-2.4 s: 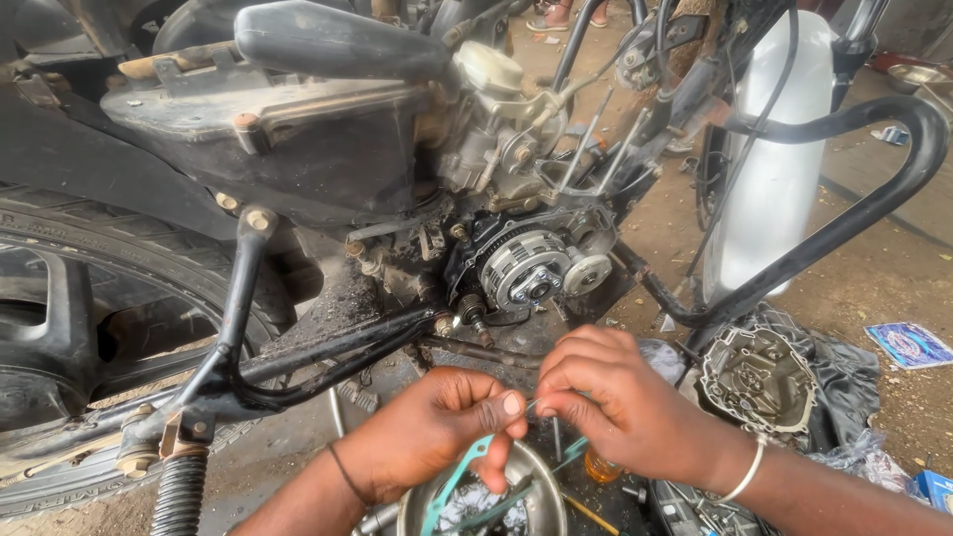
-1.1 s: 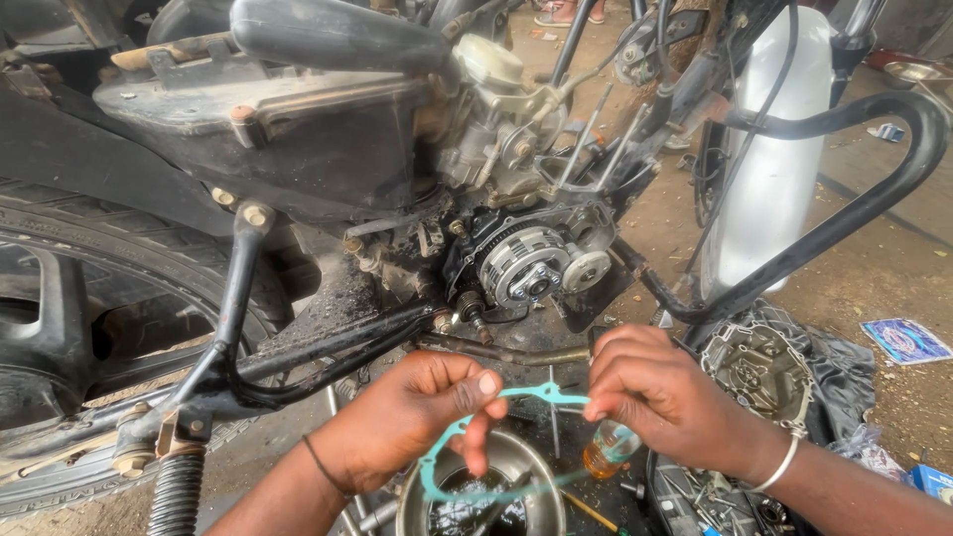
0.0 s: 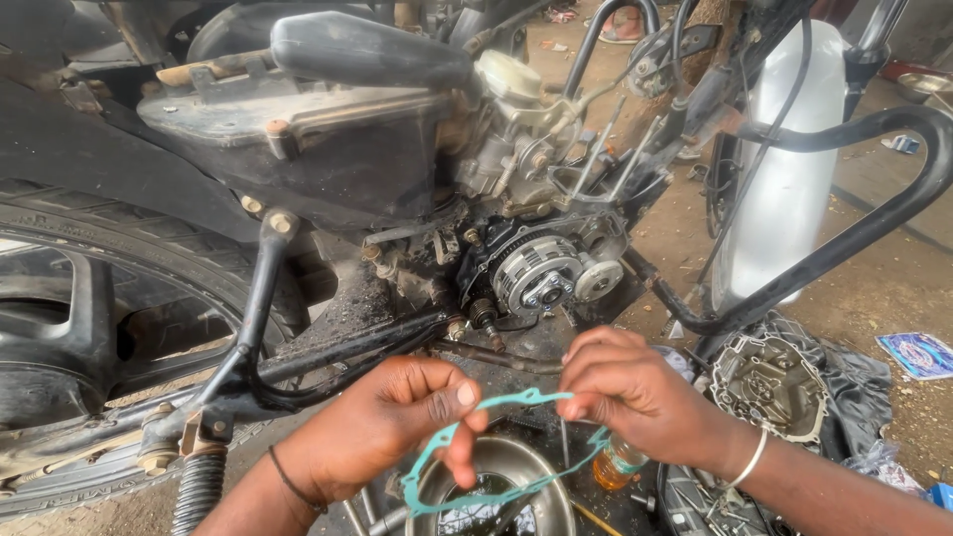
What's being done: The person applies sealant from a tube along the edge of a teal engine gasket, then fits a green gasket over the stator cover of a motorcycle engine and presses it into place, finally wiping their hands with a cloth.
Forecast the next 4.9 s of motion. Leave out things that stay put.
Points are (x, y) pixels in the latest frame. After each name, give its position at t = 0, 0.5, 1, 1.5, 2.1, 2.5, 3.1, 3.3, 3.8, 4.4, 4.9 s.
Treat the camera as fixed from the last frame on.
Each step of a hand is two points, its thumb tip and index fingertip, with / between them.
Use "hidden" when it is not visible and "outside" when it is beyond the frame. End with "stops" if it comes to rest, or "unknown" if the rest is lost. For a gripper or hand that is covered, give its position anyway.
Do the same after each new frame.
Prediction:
teal-green engine gasket: (514, 398) (530, 482) (524, 462) (540, 466) (541, 446) (540, 455) (534, 444) (537, 429) (533, 433) (530, 435) (538, 420)
left hand: (467, 382)/(478, 421) (519, 452)/(519, 477) (511, 488)/(504, 490) (493, 489)/(494, 497) (490, 478)/(493, 490) (476, 474)/(481, 486) (472, 459)/(471, 472) (469, 457)/(471, 470) (470, 459)/(472, 472) (467, 462)/(469, 475) (467, 452)/(467, 469)
right hand: (568, 416)/(557, 412) (536, 476)/(555, 456) (558, 451)/(532, 442) (568, 473)/(578, 464) (595, 424)/(606, 434) (606, 452)/(602, 451) (601, 476)/(605, 453) (603, 460)/(603, 466) (592, 436)/(593, 454) (606, 425)/(576, 418) (605, 398)/(607, 411)

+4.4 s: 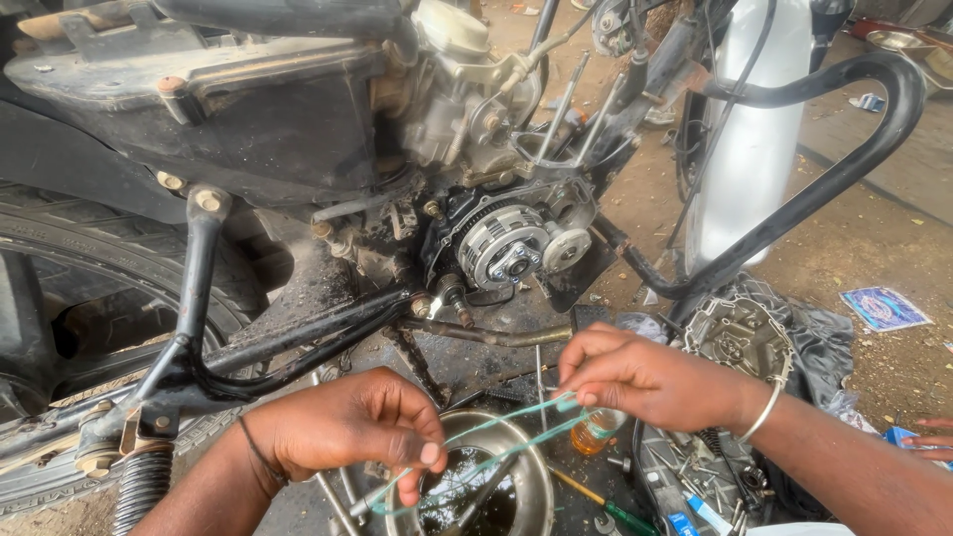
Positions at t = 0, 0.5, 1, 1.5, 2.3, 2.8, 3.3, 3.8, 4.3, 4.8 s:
teal-green engine gasket: (499, 421) (507, 405) (510, 404) (498, 424) (496, 427) (495, 445) (492, 400) (492, 397) (495, 394) (498, 376)
left hand: (431, 455)/(434, 467) (430, 445)/(431, 462) (430, 448)/(432, 464) (423, 443)/(425, 462) (422, 446)/(424, 463) (413, 448)/(416, 465) (420, 447)/(420, 466) (424, 441)/(415, 465) (418, 434)/(414, 456) (413, 420)/(413, 443)
right hand: (578, 406)/(547, 400) (576, 378)/(580, 391) (572, 363)/(596, 376) (575, 375)/(579, 395) (564, 349)/(578, 404) (558, 414)/(540, 416) (550, 397)/(540, 393) (555, 416)/(574, 403) (592, 357)/(580, 395) (577, 366)/(581, 383)

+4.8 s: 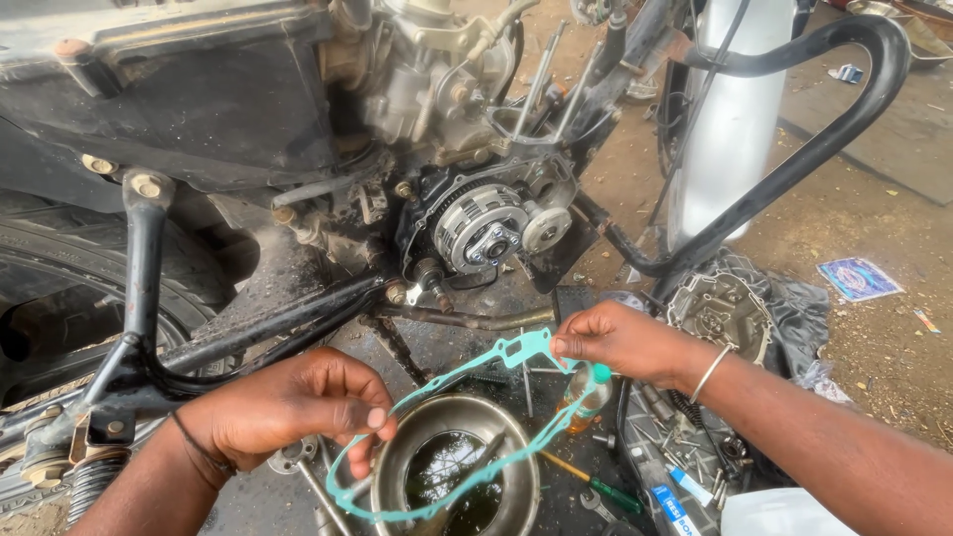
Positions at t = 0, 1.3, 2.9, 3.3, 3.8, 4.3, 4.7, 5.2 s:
teal-green engine gasket: (474, 365) (394, 471) (494, 398) (561, 344) (533, 241) (475, 216) (473, 216) (478, 207)
left hand: (381, 415)/(383, 438) (419, 428)/(412, 451) (412, 530)/(414, 520) outside/(460, 522) (430, 399)/(414, 397) (424, 343)/(421, 337) (420, 329)/(419, 328) (416, 314)/(415, 314)
right hand: (555, 351)/(561, 368) (456, 445)/(415, 369) (554, 437)/(559, 414) (635, 388)/(623, 363) (588, 264)/(569, 236) (518, 227)/(510, 203) (522, 222)/(515, 200) (522, 220)/(521, 201)

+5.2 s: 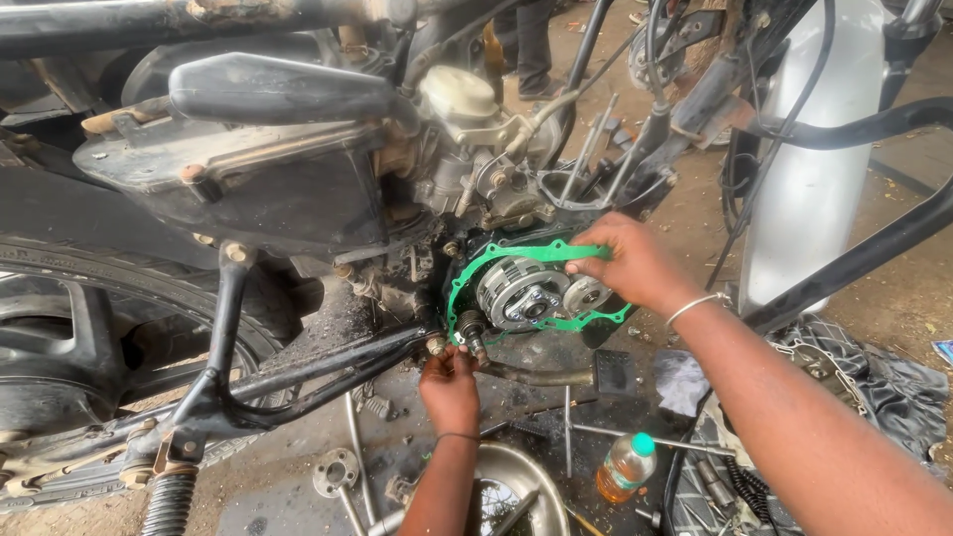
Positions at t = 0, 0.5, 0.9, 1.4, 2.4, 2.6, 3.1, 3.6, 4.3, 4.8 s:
teal-green engine gasket: (529, 253) (536, 246) (534, 246) (526, 248) (538, 239) (538, 237) (536, 240) (540, 234) (561, 230) (559, 230)
left hand: (462, 349)/(462, 349) (459, 339)/(458, 337) (462, 304)/(455, 310) (470, 291)/(449, 300) (472, 292)/(462, 301) (477, 291)/(463, 299) (477, 294)/(472, 306) (550, 260)/(529, 251) (539, 237)/(526, 226) (545, 237)/(526, 225)
right hand: (569, 273)/(569, 254) (581, 266)/(584, 246) (576, 256)/(588, 241) (573, 253)/(588, 238) (593, 239)/(616, 218) (593, 235)/(611, 219) (593, 234)/(609, 217) (568, 242)/(582, 229) (584, 236)/(588, 220) (577, 236)/(584, 222)

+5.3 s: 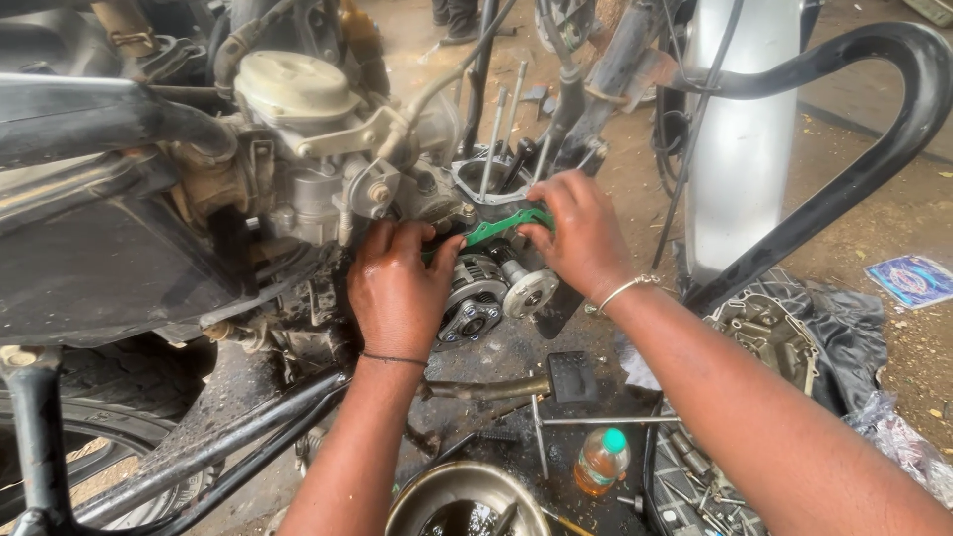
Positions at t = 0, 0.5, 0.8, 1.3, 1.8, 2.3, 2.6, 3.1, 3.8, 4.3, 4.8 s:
teal-green engine gasket: (484, 232) (488, 230) (493, 227) (516, 217) (521, 218) (511, 220) (508, 221) (505, 221) (496, 222) (494, 221) (456, 237)
left hand: (459, 244)/(425, 240) (466, 242)/(425, 239) (482, 240)/(443, 237) (509, 229)/(478, 226) (517, 222)/(488, 224) (505, 214)/(480, 222) (501, 211)/(477, 222) (497, 208)/(475, 220) (485, 196)/(463, 216) (485, 197)/(465, 216) (487, 337)/(470, 331)
right hand: (520, 232)/(530, 199) (546, 239)/(566, 217) (551, 231)/(563, 212) (577, 248)/(574, 231) (564, 269)/(561, 261) (564, 276)/(571, 267) (556, 274)/(564, 268) (565, 275)/(567, 261) (534, 306)/(536, 310) (512, 336)/(499, 329) (505, 340)/(496, 334)

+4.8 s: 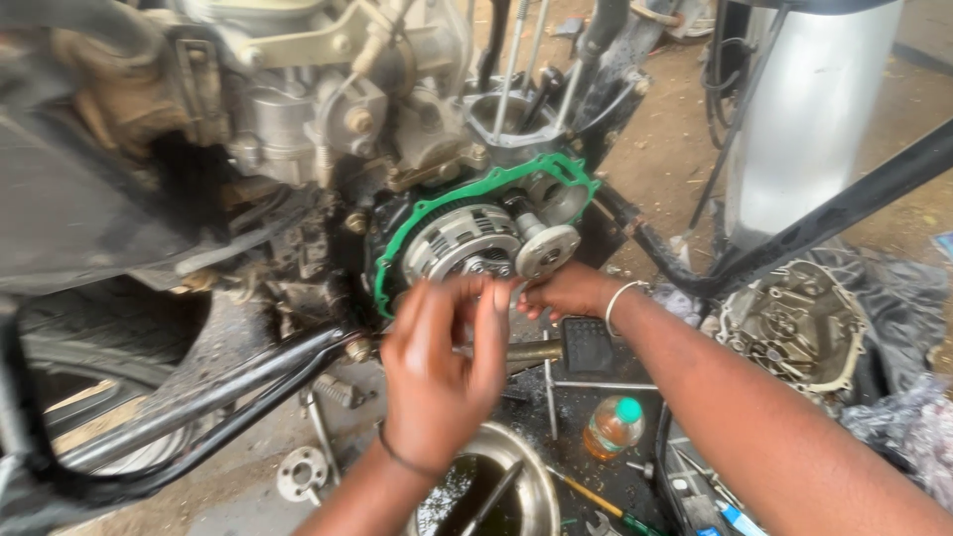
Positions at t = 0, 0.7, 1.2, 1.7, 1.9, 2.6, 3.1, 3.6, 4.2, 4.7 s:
left hand: (501, 294)/(483, 287) (446, 323)/(425, 340) (442, 320)/(420, 332) (433, 320)/(424, 328) (428, 323)/(425, 325) (431, 320)/(425, 319) (427, 318)/(419, 319) (427, 316)/(421, 318) (404, 303)/(410, 307) (399, 301)/(396, 304)
right hand: (523, 301)/(513, 294) (530, 309)/(517, 291) (522, 313)/(509, 306) (524, 336)/(489, 304) (521, 333)/(491, 302) (521, 333)/(475, 301) (519, 333)/(472, 298) (518, 336)/(473, 297) stops

